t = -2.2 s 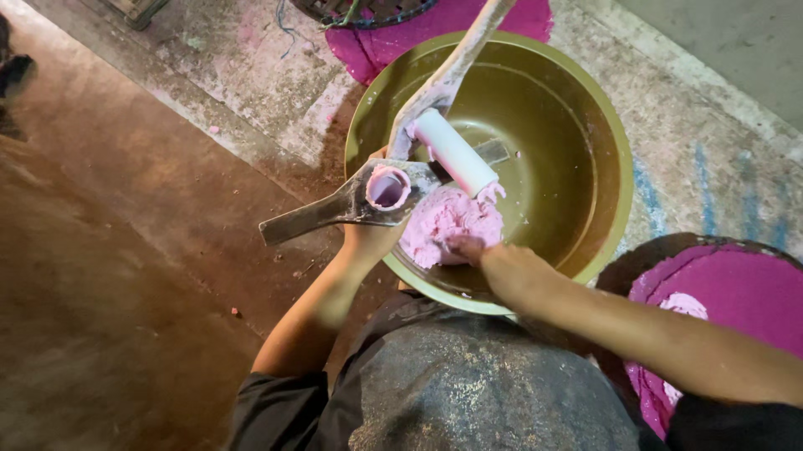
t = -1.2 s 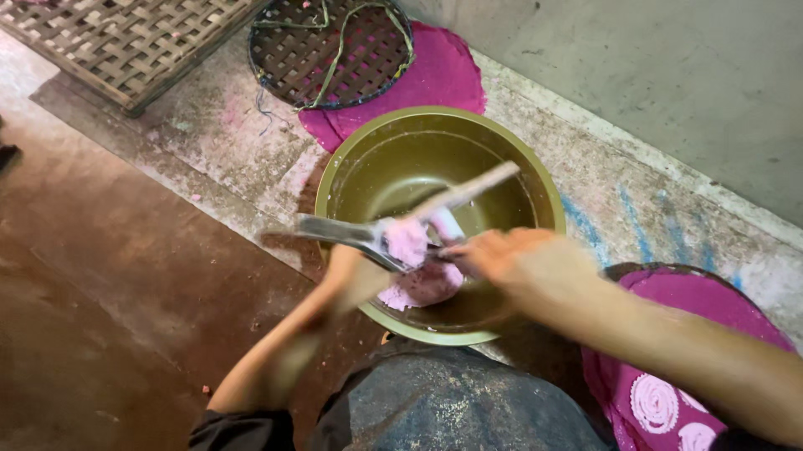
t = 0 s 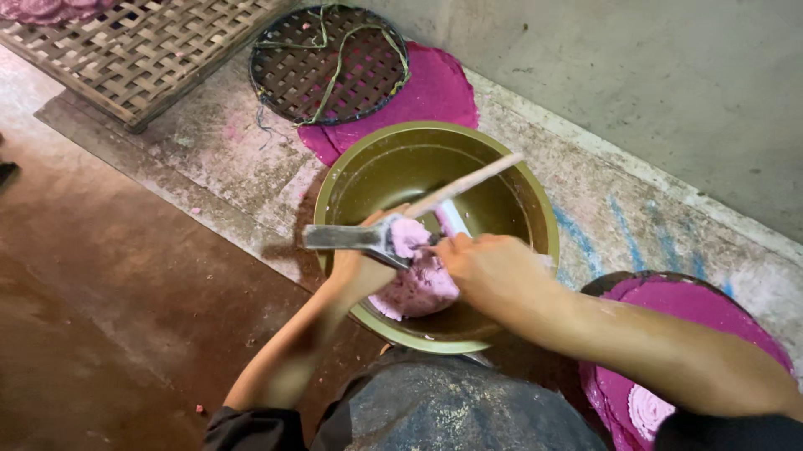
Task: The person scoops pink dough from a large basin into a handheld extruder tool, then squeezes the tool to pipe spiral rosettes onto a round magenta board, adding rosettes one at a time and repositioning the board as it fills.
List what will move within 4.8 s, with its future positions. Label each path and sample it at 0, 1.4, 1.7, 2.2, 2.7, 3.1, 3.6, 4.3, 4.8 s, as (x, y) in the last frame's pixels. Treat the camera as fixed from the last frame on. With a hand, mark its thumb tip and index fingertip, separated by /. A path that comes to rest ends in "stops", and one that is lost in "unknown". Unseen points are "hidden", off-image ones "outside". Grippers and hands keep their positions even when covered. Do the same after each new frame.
extruder barrel with dark handles: (395, 241) (405, 251) (411, 245) (416, 241) (414, 244) (385, 224) (392, 204) (462, 306) (524, 336)
wooden-handled white plunger: (437, 200) (453, 221) (458, 207) (465, 201) (463, 206) (418, 156) (407, 133) (600, 320) (644, 410)
metal knife: (434, 246) (538, 261) (447, 249) (553, 246) (550, 271) (434, 215) (437, 238) hidden hidden
left hand: (406, 245)/(410, 214) (423, 256)/(427, 225) (422, 261)/(420, 210) (432, 257)/(426, 208) (428, 247)/(430, 210) (405, 225)/(393, 193) (407, 207)/(360, 153) (488, 343)/(500, 304) (543, 381)/(555, 326)
right hand: (465, 268)/(456, 252) (463, 276)/(463, 267) (482, 266)/(479, 251) (474, 267)/(471, 251) (477, 274)/(475, 261) (478, 260)/(466, 217) (451, 260)/(446, 233) (633, 307)/(615, 225) (622, 415)/(679, 387)

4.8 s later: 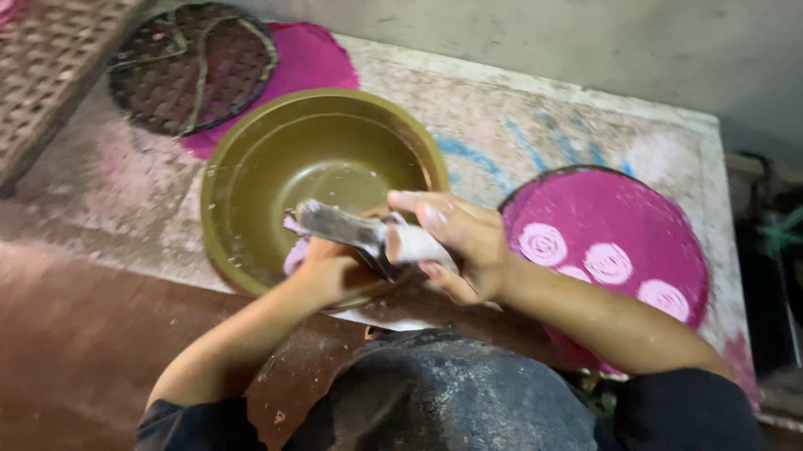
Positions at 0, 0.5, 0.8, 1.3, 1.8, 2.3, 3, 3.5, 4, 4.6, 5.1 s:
extruder barrel with dark handles: (370, 241) (645, 230) (772, 255) (647, 239) (611, 249) (603, 228) (595, 218) (595, 215) (608, 210) (613, 199) (630, 210)
wooden-handled white plunger: (414, 244) (731, 256) outside (714, 251) (675, 241) (651, 221) (641, 212) (638, 208) (650, 199) (654, 197) (685, 215)
round magenta board: (605, 263) (605, 263) (591, 268) (611, 263) (616, 249) stops
left hand: (395, 275)/(401, 224) (584, 231)/(592, 189) (574, 199)/(565, 194) (539, 259)/(503, 226) (589, 174)/(606, 159) (562, 151)/(578, 150) (553, 129)/(572, 133) (549, 126)/(570, 130) (565, 115)/(592, 116) (566, 216)/(570, 206) (536, 230)/(539, 218)
right hand: (417, 263)/(412, 206) (739, 341)/(658, 278) outside/(750, 292) (746, 305)/(663, 271) (703, 279)/(660, 311) (685, 253)/(647, 292) (678, 258)/(647, 303) (670, 248)/(647, 293) (679, 238)/(653, 277) (686, 230)/(650, 254) (712, 252)/(653, 267)

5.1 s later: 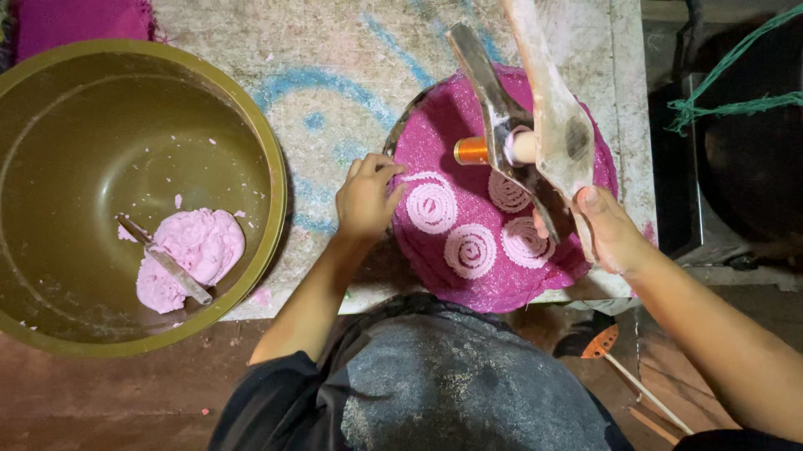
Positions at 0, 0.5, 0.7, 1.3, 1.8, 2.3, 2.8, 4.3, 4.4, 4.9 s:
extruder barrel with dark handles: (502, 144) (527, 153) (511, 150) (469, 122) (477, 121) (493, 119) (494, 125) (591, 134) (599, 140) (653, 157)
wooden-handled white plunger: (565, 140) (588, 151) (570, 143) (509, 107) (523, 100) (540, 96) (539, 104) (631, 130) (645, 141) (707, 162)
pink dough rosette: hidden hidden hidden hidden hidden (462, 144) (462, 144) (481, 156) (484, 162) hidden
left hand: (404, 185)/(404, 171) (395, 205)/(404, 199) (404, 172)/(405, 137) (393, 11)/(417, 25) outside/(417, 12) outside/(431, 4) outside/(435, 12) (479, 174)/(491, 122) (472, 177)/(489, 138) (250, 203)/(253, 167)
right hand: (590, 191)/(539, 207) (615, 207)/(551, 202) (597, 195)/(542, 206) (543, 143)/(538, 179) (557, 137)/(557, 188) (576, 130)/(578, 191) (578, 138)/(574, 195) (653, 177)/(603, 192) (660, 189)/(605, 193) (720, 220)/(641, 205)

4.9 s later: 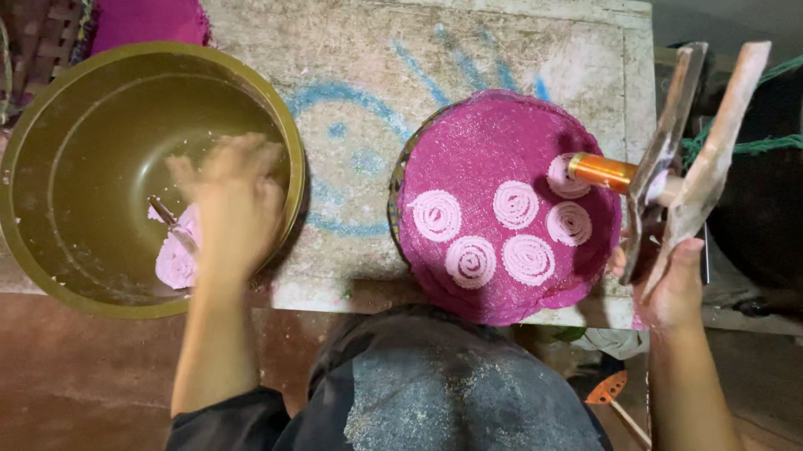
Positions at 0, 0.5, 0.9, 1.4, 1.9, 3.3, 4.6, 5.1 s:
extruder barrel with dark handles: (646, 183) (602, 184) (489, 191) (480, 157) (515, 153) (510, 164) (583, 193) (642, 246)
wooden-handled white plunger: (696, 190) (645, 191) (526, 176) (515, 142) (552, 129) (541, 140) (617, 194) (680, 252)
left hand: (267, 189)/(275, 158) (397, 233)/(407, 213) (413, 76)/(464, 78) (412, 54)/(431, 84) (433, 33)/(458, 63) (439, 52)/(457, 75) (455, 182)/(460, 172) (476, 211)/(489, 190)
right hand: (706, 246)/(635, 230) (657, 241)/(598, 217) (566, 203)/(536, 236) (537, 171)/(536, 191) (580, 160)/(589, 200) (572, 170)/(571, 186) (622, 246)/(582, 244) (671, 322)/(627, 289)

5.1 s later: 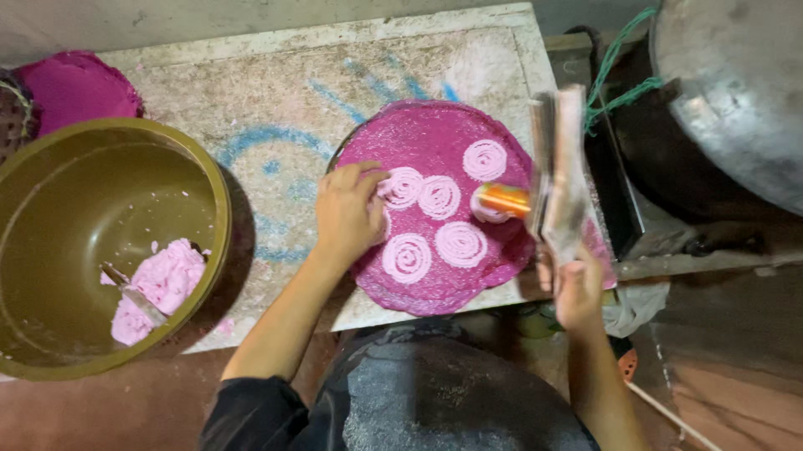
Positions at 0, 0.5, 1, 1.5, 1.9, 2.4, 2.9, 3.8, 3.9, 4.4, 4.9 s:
extruder barrel with dark handles: (536, 198) (332, 370) (99, 421) (74, 302) outside outside outside outside outside outside outside
wooden-handled white plunger: (567, 194) (352, 331) outside (122, 235) outside outside outside outside outside outside outside
metal knife: (136, 296) (136, 296) (136, 296) (136, 296) (155, 299) (178, 303) (157, 288) (102, 250) (90, 244) (12, 249) (85, 225)
left hand: (383, 201)/(388, 178) (386, 352)/(392, 347) (78, 422)/(100, 391) (104, 320)/(120, 308) (46, 296)/(30, 276) outside outside (14, 307)/outside (12, 300)/outside (11, 280)/(13, 277) outside
right hand: (572, 258)/(540, 242) (396, 360)/(394, 293) (130, 449)/(183, 402) (30, 245)/outside outside (135, 280)/(142, 272) (155, 246)/(164, 244) (57, 247)/(81, 250) (44, 248)/(66, 240) outside (51, 252)/(35, 236)

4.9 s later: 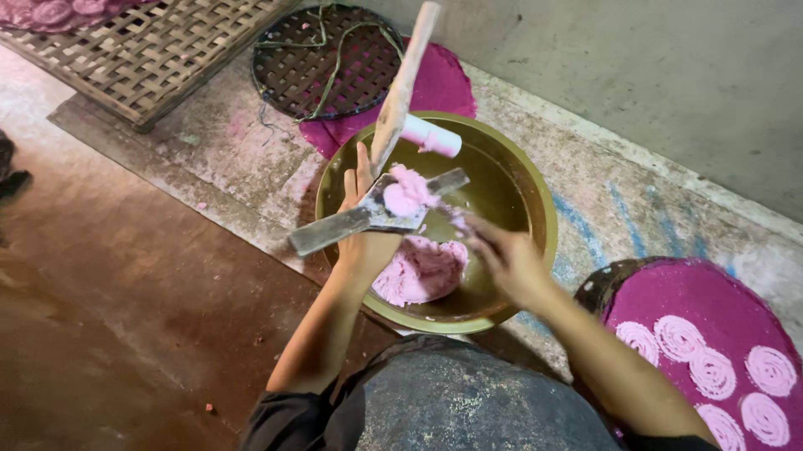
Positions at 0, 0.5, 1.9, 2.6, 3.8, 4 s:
extruder barrel with dark handles: (393, 204) (407, 239) (462, 269) (639, 376) (720, 385) (709, 384)
wooden-handled white plunger: (397, 123) (452, 184) (582, 238) outside (800, 426) (780, 405)
metal knife: (452, 214) (448, 241) hidden (448, 242) stops
round magenta board: (696, 357) (696, 357) (696, 357) (696, 357) (731, 388) (736, 382)
left hand: (415, 208)/(392, 169) (419, 248)/(405, 184) (500, 298)/(512, 278) (636, 439)/(673, 420) (622, 348)/(604, 309) (687, 294)/(697, 280)
right hand: (470, 240)/(460, 217) (472, 246)/(479, 251) (650, 229)/(584, 185) outside outside/(736, 445) outside/(712, 446)

